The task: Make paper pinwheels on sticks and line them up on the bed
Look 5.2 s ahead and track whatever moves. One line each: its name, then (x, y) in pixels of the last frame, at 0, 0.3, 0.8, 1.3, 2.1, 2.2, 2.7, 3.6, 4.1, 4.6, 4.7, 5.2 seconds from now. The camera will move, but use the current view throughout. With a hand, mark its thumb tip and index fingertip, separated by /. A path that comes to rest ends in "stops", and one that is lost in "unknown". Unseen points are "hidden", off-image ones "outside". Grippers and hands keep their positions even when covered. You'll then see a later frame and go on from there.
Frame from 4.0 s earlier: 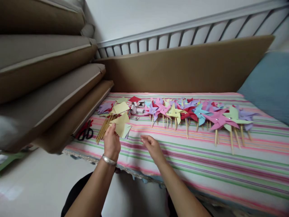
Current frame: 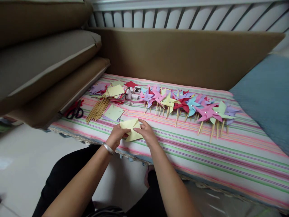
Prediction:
pale yellow pinwheel paper: (131, 130) (133, 130) (133, 129) (121, 123) (127, 126) stops
left hand: (132, 130)/(130, 125) (133, 131)/(131, 126) (134, 130)/(133, 129) (121, 124)/(121, 123) (128, 129)/(128, 128) (129, 129)/(129, 128) (130, 130)/(130, 128) (132, 131)/(131, 128) (131, 131)/(131, 128) (131, 129)/(130, 127) stops
right hand: (135, 128)/(137, 119) (134, 130)/(136, 119) (134, 127)/(136, 120) (133, 129)/(130, 125) (131, 130)/(130, 131) stops

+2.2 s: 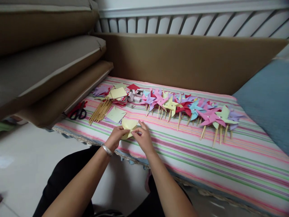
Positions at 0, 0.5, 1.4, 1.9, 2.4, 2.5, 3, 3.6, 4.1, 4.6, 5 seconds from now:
right hand: (133, 132)/(133, 133) (134, 133)/(133, 134) (135, 131)/(134, 130) (135, 131)/(134, 133) (133, 131)/(134, 132) (134, 131)/(134, 132) (133, 132)/(134, 132) (134, 132)/(134, 131) (134, 131)/(134, 131) (135, 130)/(135, 131) (138, 128)/(142, 121)

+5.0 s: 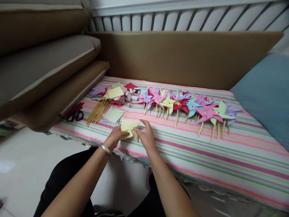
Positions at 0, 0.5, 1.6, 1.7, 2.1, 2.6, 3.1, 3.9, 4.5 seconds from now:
pale yellow pinwheel paper: (130, 128) (133, 133) (134, 132) (132, 132) (122, 127) (126, 127) (129, 129) (130, 130) (135, 142)
left hand: (130, 134)/(130, 128) (132, 140)/(136, 133) (134, 132)/(134, 131) (132, 132)/(131, 130) (122, 128)/(121, 127) (127, 131)/(127, 129) (130, 133)/(130, 131) (132, 133)/(132, 131) (135, 144)/(136, 141)
right hand: (136, 128)/(140, 121) (135, 136)/(133, 123) (135, 131)/(136, 124) (135, 130)/(137, 122) (134, 133)/(131, 126) (131, 134)/(130, 135) (133, 133)/(133, 135) (133, 133)/(133, 134) (136, 142)/(132, 130)

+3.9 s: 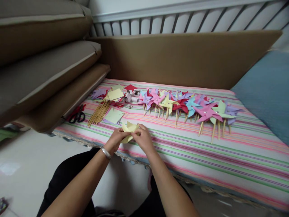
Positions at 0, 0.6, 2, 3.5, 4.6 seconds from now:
pale yellow pinwheel paper: (129, 131) (134, 142) (125, 128) (129, 134) (133, 138)
left hand: (132, 133)/(132, 131) (134, 144)/(136, 141) (124, 128)/(124, 127) (132, 135)/(131, 133) (133, 142)/(135, 139)
right hand: (133, 134)/(132, 135) (135, 142)/(131, 130) (136, 131)/(135, 123) (133, 135)/(134, 135) (135, 141)/(132, 128)

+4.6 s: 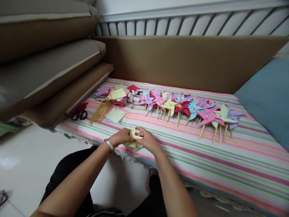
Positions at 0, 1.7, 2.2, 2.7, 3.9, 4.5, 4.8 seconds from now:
pale yellow pinwheel paper: (134, 138) (133, 112) (130, 109) (122, 104) (133, 112) stops
left hand: (135, 142)/(136, 139) (132, 111)/(131, 112) (130, 108)/(130, 110) (122, 104)/(123, 104) (135, 111)/(136, 111) stops

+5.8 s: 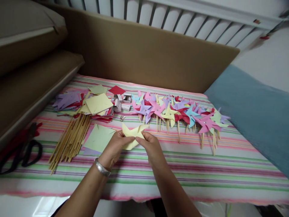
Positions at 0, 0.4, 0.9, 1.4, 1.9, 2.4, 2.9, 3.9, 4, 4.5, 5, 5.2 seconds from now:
pale yellow pinwheel paper: (134, 136) (128, 136) (88, 116) (90, 120) (118, 131) (132, 131) (126, 128) (134, 134) (134, 134) (132, 136) (134, 139) (134, 139)
small metal thumbtack: hidden hidden hidden hidden (131, 132) (145, 131) (142, 132) (137, 135) (137, 136) (135, 136) (137, 138) (137, 138)
left hand: (137, 137)/(137, 134) (129, 135)/(129, 132) (91, 117)/(89, 112) (92, 120)/(91, 114) (119, 131)/(118, 129) (134, 131)/(131, 131) (129, 128)/(125, 128) (138, 134)/(138, 131) (138, 134)/(138, 131) (137, 135)/(136, 132) (138, 137)/(138, 135) (139, 137)/(139, 134)
right hand: (137, 137)/(135, 136) (132, 136)/(130, 135) (123, 123)/(120, 120) (128, 130)/(128, 133) (132, 132)/(133, 133) (147, 131)/(146, 130) (146, 142)/(141, 142) (139, 136)/(137, 137) (138, 136)/(137, 137) (137, 136)/(137, 136) (138, 138)/(140, 139) (137, 138)/(140, 139)

